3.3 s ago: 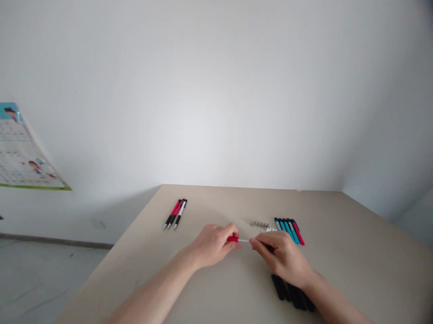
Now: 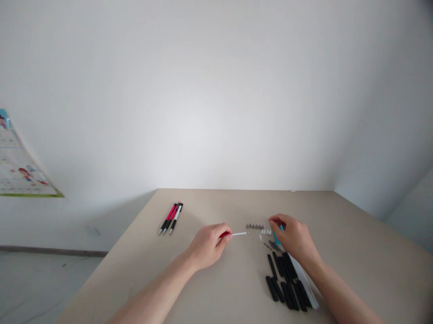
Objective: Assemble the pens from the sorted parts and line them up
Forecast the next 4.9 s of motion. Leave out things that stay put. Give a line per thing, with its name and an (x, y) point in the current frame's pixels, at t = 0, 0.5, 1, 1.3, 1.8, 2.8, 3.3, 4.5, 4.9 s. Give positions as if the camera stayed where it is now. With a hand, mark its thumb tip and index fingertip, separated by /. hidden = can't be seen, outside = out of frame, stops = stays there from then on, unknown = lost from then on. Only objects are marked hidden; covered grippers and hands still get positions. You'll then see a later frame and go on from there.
black pen front tube: (271, 265) (271, 265) (271, 265) (271, 265) (271, 265) (271, 265) (271, 265) (273, 266) (258, 233)
right hand: (273, 222)/(270, 224) (275, 223)/(271, 223) (274, 221)/(271, 224) (271, 223)/(268, 223) (267, 222)/(265, 225) (267, 223)/(263, 223) (267, 223)/(263, 225) (267, 248)/(270, 256) (253, 235)/(251, 236)

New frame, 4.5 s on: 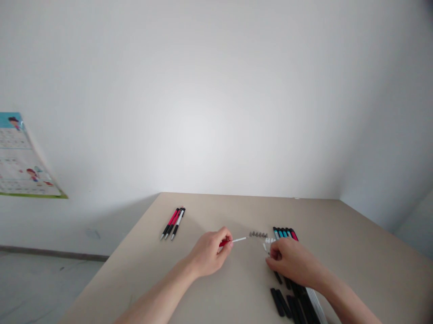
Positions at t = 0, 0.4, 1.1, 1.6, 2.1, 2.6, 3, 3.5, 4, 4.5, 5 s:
red pen barrel: (225, 242) (226, 243) (226, 245) (231, 251) (230, 248) (230, 248) (231, 249) (230, 251) (230, 251) (226, 244) (230, 247)
black pen front tube: (277, 276) (263, 241) (261, 243) (251, 252) (244, 248) (243, 248) (242, 249) (242, 250) (242, 251) (240, 242) (241, 248)
left hand: (231, 243)/(231, 247) (233, 244)/(232, 249) (233, 248)/(233, 251) (236, 255)/(239, 256) (239, 254)/(238, 253) (235, 251)/(240, 251) (237, 252)/(238, 255) (237, 253)/(236, 254) (236, 253)/(235, 255) (231, 246)/(232, 250) (235, 251)/(236, 255)
right hand: (271, 257)/(274, 266) (257, 243)/(255, 243) (256, 243)/(251, 243) (243, 255)/(246, 254) (247, 247)/(251, 260) (248, 244)/(255, 263) (248, 246)/(256, 264) (248, 247)/(255, 265) (246, 248)/(256, 264) (266, 229)/(267, 244) (246, 248)/(249, 259)

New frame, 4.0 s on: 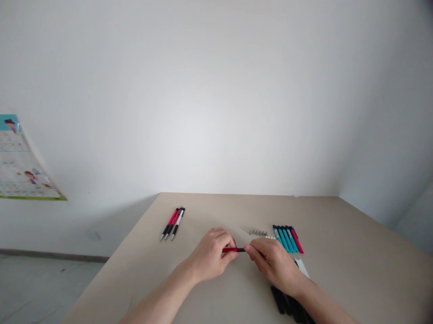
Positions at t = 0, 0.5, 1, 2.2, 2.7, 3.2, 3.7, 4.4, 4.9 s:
red pen barrel: (229, 250) (226, 243) (230, 246) (232, 249) (232, 249) (228, 245) (225, 239) (219, 234) (221, 235)
white ink refill: hidden hidden hidden hidden hidden (237, 244) (240, 235) (231, 227) (232, 229)
black pen front tube: (242, 250) (240, 242) (241, 247) (244, 250) (243, 249) (251, 243) (275, 213) (261, 287) (269, 304)
small white plastic pen part: hidden hidden hidden hidden hidden hidden hidden (276, 212) (298, 220)
left hand: (236, 252)/(235, 255) (231, 245)/(232, 250) (235, 250)/(236, 254) (238, 252)/(241, 255) (237, 253)/(240, 254) (235, 248)/(236, 250) (228, 238)/(230, 248) (226, 232)/(226, 240) (227, 232)/(226, 243)
right hand: (246, 247)/(255, 263) (265, 228)/(267, 243) (245, 248)/(249, 259) (245, 243)/(254, 263) (247, 243)/(252, 261) (253, 244)/(252, 247) (280, 212)/(279, 217) (273, 225)/(272, 227) (258, 298)/(256, 284)

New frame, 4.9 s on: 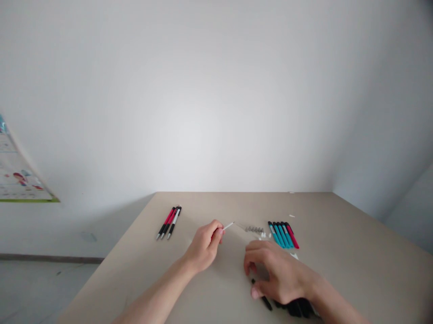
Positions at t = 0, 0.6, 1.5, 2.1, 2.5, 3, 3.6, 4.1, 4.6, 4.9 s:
red pen barrel: (216, 232) (220, 235) (222, 240) (225, 243) (225, 244) (226, 242) (224, 239) (224, 240) (221, 236) (223, 240)
white ink refill: (228, 226) (231, 231) (235, 237) (238, 243) (238, 244) (239, 240) (237, 238) (236, 239) (233, 235) (235, 240)
black pen front tube: (263, 298) (247, 309) (247, 309) (247, 309) (247, 309) (247, 309) (247, 309) (247, 309) (248, 253) (252, 239)
small metal spring: hidden hidden (263, 246) (248, 242) (247, 244) (239, 240) (237, 238) (236, 239) (233, 235) (235, 240)
left hand: (222, 229)/(222, 240) (226, 233)/(225, 243) (228, 238)/(229, 249) (230, 242)/(233, 252) (230, 243)/(233, 252) (231, 242)/(232, 252) (228, 239)/(229, 250) (229, 240)/(230, 249) (225, 235)/(226, 245) (227, 238)/(229, 247)
right hand: (254, 293)/(252, 279) (288, 219)/(286, 221) (271, 244)/(269, 251) (252, 243)/(252, 247) (253, 243)/(254, 249) (283, 213)/(278, 211) (288, 215)/(286, 219) (260, 254)/(262, 256) (250, 257)/(248, 261) (248, 239)/(245, 240)

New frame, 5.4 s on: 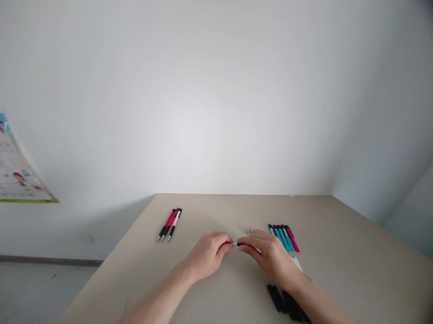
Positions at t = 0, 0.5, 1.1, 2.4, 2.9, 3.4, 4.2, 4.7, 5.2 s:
black pen front tube: (244, 245) (235, 246) (234, 246) (235, 247) (238, 247) (235, 246) (235, 248) (235, 249) (238, 244)
right hand: (240, 246)/(236, 245) (242, 244)/(240, 250) (239, 245)/(248, 259) (241, 244)/(250, 261) (241, 249)/(246, 258) (240, 246)/(248, 260) (240, 247)/(250, 261) (242, 245)/(256, 263) (261, 286)/(257, 262)

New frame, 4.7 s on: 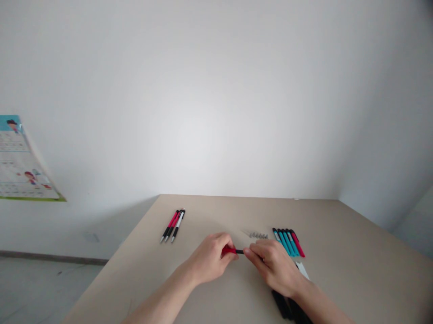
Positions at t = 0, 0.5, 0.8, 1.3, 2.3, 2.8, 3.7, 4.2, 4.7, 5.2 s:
red pen barrel: (229, 250) (228, 248) (226, 245) (226, 240) hidden hidden (223, 246) (222, 246) (222, 245) (229, 253)
black pen front tube: (239, 252) (242, 247) (239, 244) (237, 237) (239, 244) (239, 245) (232, 241) (231, 242) (233, 242) (235, 251)
black rubber grip sleeve: (279, 305) (279, 305) (278, 299) (277, 297) (257, 242) (253, 240) (252, 241) (254, 242) (248, 243) (243, 249)
left hand: (234, 254)/(234, 257) (234, 253)/(232, 254) (236, 249)/(232, 250) (233, 242)/(231, 249) (235, 246)/(231, 254) (235, 246)/(232, 256) (233, 247)/(228, 253) (233, 246)/(227, 254) (231, 246)/(225, 257) (231, 256)/(243, 250)
right hand: (246, 249)/(260, 268) (266, 292)/(262, 266) (288, 318)/(277, 288) (285, 316)/(276, 289) (260, 238)/(263, 240) (259, 240)/(262, 241) (257, 239)/(253, 233) (257, 245)/(252, 244) (254, 246)/(249, 245) (246, 250)/(241, 249)

